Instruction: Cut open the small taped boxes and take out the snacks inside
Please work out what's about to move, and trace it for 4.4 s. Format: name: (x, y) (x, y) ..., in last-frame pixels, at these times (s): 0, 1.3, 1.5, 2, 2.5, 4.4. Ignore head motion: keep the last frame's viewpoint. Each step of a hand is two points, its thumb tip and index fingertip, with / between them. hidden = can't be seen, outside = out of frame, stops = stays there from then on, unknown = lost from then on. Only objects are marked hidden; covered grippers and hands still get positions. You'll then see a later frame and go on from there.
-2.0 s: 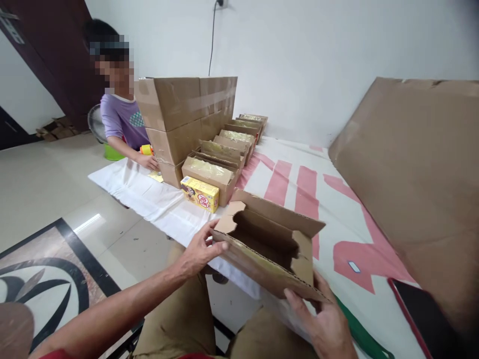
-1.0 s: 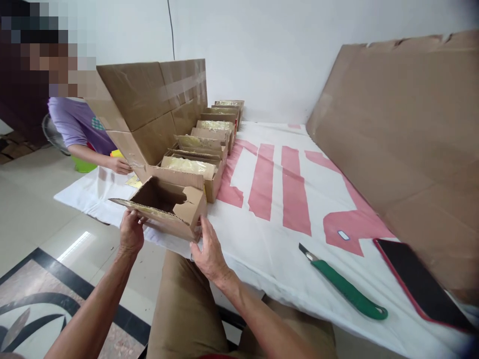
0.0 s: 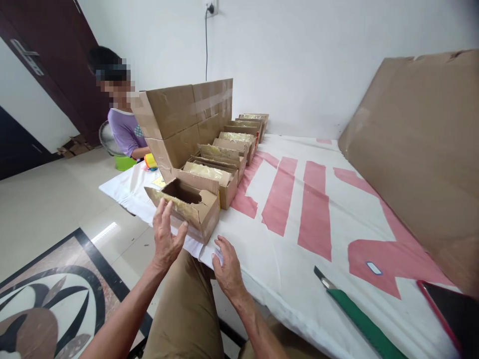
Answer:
left hand: (184, 222)/(171, 201) (187, 223)/(167, 204) (186, 218)/(177, 201) (186, 219)/(178, 202) (196, 234)/(167, 214) (198, 234)/(174, 215)
right hand: (216, 255)/(211, 241) (176, 194)/(165, 199) (196, 176)/(189, 169) (201, 209)/(200, 200) (224, 242)/(225, 225) (231, 246)/(227, 231)

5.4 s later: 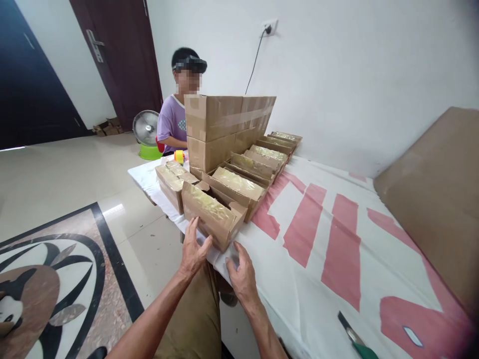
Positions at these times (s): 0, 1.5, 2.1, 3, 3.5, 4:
small open cardboard box: (213, 212) (205, 205) (212, 212) (213, 209) (222, 206) (228, 201)
left hand: (208, 234)/(198, 215) (184, 204)/(179, 195) (188, 209)/(184, 204) (211, 236)/(197, 212) (222, 229)/(205, 204) (228, 223)/(212, 201)
right hand: (230, 256)/(232, 241) (210, 241)/(226, 225) (217, 242)/(238, 226) (222, 250)/(238, 233) (224, 253)/(238, 234) (226, 255)/(238, 234)

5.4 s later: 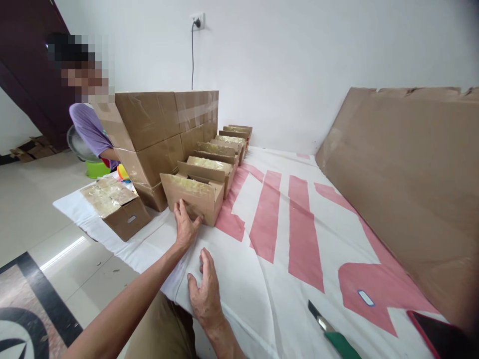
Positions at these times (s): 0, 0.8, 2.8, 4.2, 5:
small taped cardboard box: (116, 205) (116, 205) (248, 275) (250, 282) (246, 272)
green utility knife: (337, 339) hidden outside outside outside
left hand: (200, 215)/(181, 198) (80, 190)/(74, 187) (201, 258)/(212, 239) (205, 255)/(215, 247) (218, 227)/(219, 215)
right hand: (194, 276)/(201, 250) (141, 243)/(145, 221) outside/(394, 355) outside/(415, 357) (349, 316)/(334, 298)

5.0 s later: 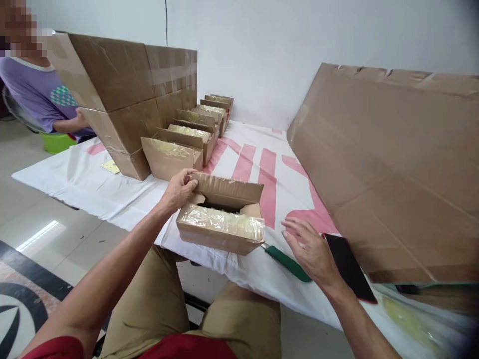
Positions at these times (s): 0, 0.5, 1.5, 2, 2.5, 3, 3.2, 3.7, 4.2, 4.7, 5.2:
small taped cardboard box: (221, 216) (223, 219) (227, 223) (226, 220) (228, 220) (229, 225) (227, 230) (226, 221) stops
green and white drink carton: hidden hidden (214, 227) (214, 227) (209, 223) (228, 207) (241, 219) (213, 254) (170, 207) (157, 183) (163, 179)
left hand: (198, 182)/(199, 174) (204, 178)/(203, 173) (193, 237)/(201, 228) (193, 235)/(201, 226) (193, 235)/(199, 227) (196, 234)/(204, 226) (194, 235)/(195, 218) (190, 247)/(187, 213) (146, 206)/(147, 195) (150, 179)/(151, 181) (161, 178)/(164, 180)
right hand: (286, 232)/(280, 226) (255, 206)/(252, 197) (241, 249)/(234, 238) (235, 223)/(229, 224) (218, 230)/(217, 229) (233, 210)/(230, 204) (247, 212)/(235, 214) (235, 248)/(211, 238) (191, 224)/(186, 201) (165, 188)/(169, 179) (169, 191)/(172, 183)

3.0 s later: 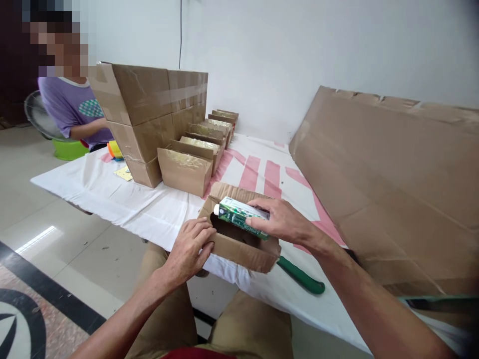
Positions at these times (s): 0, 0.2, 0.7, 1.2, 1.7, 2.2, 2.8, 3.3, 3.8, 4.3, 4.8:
green and white drink carton: (243, 216) (259, 227) (237, 259) (196, 215) (170, 191) (174, 187) (180, 190) (182, 188) stops
left hand: (210, 241)/(218, 234) (211, 242)/(213, 226) (217, 252)/(206, 221) (177, 214)/(170, 204) (162, 187)/(163, 189) (171, 187)/(173, 189) (185, 191)/(173, 191) (183, 188)/(179, 188) unknown
right hand: (248, 219)/(244, 214) (264, 221)/(250, 223) (258, 254)/(230, 245) (212, 232)/(207, 209) (177, 196)/(181, 188) (179, 199)/(182, 192) (252, 211)/(251, 212) (321, 257)/(317, 253) unknown

